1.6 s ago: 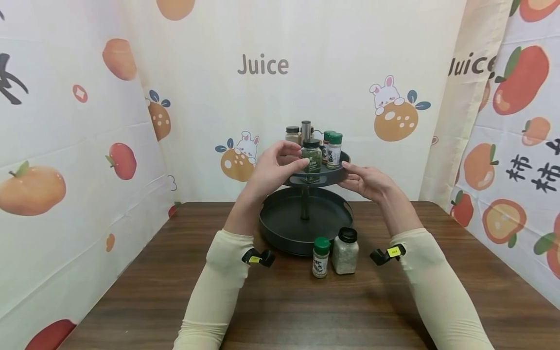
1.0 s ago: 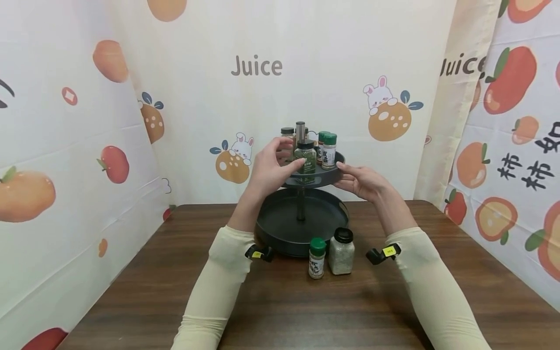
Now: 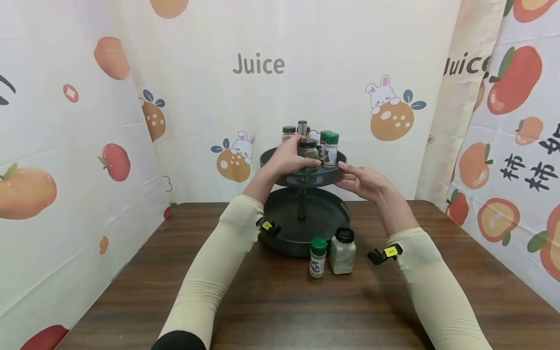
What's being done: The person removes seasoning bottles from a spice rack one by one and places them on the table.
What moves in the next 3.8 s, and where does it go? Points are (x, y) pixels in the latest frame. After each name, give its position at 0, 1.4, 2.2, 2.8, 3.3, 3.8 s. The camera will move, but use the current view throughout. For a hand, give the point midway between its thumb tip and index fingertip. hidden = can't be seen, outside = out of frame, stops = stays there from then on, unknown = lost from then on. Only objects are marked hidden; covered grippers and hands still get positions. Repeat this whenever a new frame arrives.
black-capped jar of green herbs: (309, 157) (304, 154) (296, 148) (292, 154) (286, 172) (282, 198)
left hand: (313, 149) (308, 144) (303, 138) (300, 145) (294, 164) (291, 191)

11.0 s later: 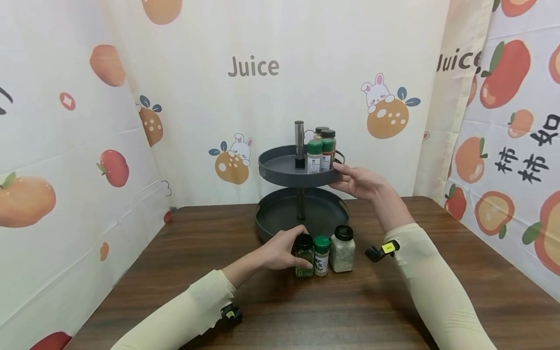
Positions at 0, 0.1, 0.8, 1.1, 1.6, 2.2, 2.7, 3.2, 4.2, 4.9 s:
left hand: (312, 256) (312, 256) (312, 256) (312, 256) (312, 256) (313, 256) (312, 256) (312, 255) (301, 228) (285, 175)

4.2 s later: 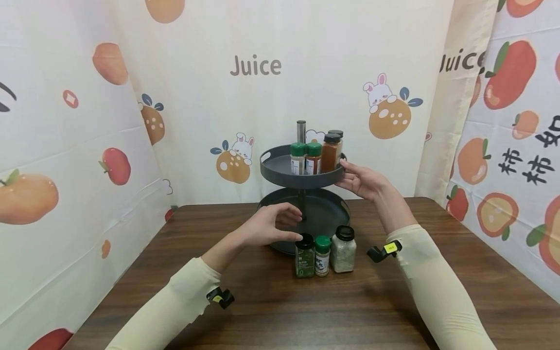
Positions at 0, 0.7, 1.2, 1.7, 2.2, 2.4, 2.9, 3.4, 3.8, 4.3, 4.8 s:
green-capped bottle of pale seasoning: (297, 159) (297, 159) (297, 159) (299, 163) (299, 162) (298, 162) (300, 162) (296, 156) (290, 151) (285, 160) (284, 186)
left hand: (301, 228) (286, 173) (288, 150) (297, 151) (303, 158) (304, 158) (304, 160) (299, 152) (293, 145) (286, 150) (283, 180)

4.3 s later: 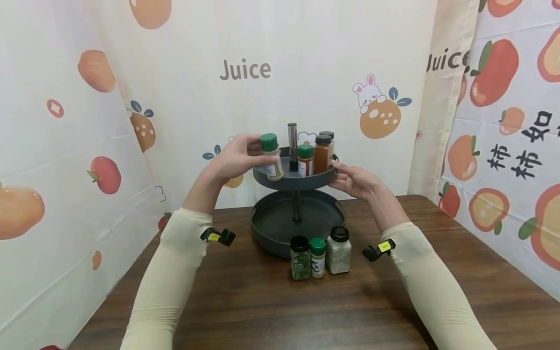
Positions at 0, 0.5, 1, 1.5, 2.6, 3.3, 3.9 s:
green-capped bottle of pale seasoning: (271, 157) (270, 185) (272, 215) (277, 235) (278, 255) stops
left hand: (277, 152) (274, 183) (277, 215) (281, 236) (282, 256) stops

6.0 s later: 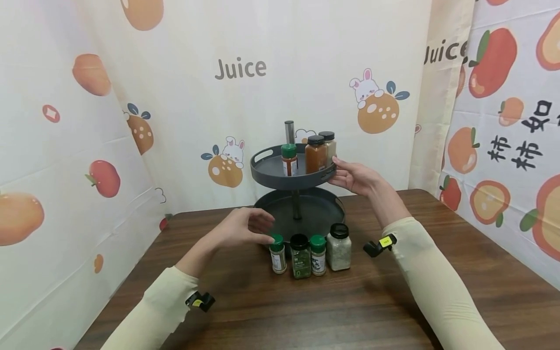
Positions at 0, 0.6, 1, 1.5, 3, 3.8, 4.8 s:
left hand: (274, 233) (273, 203) (273, 172) (273, 162) (292, 152) (294, 157) (292, 143)

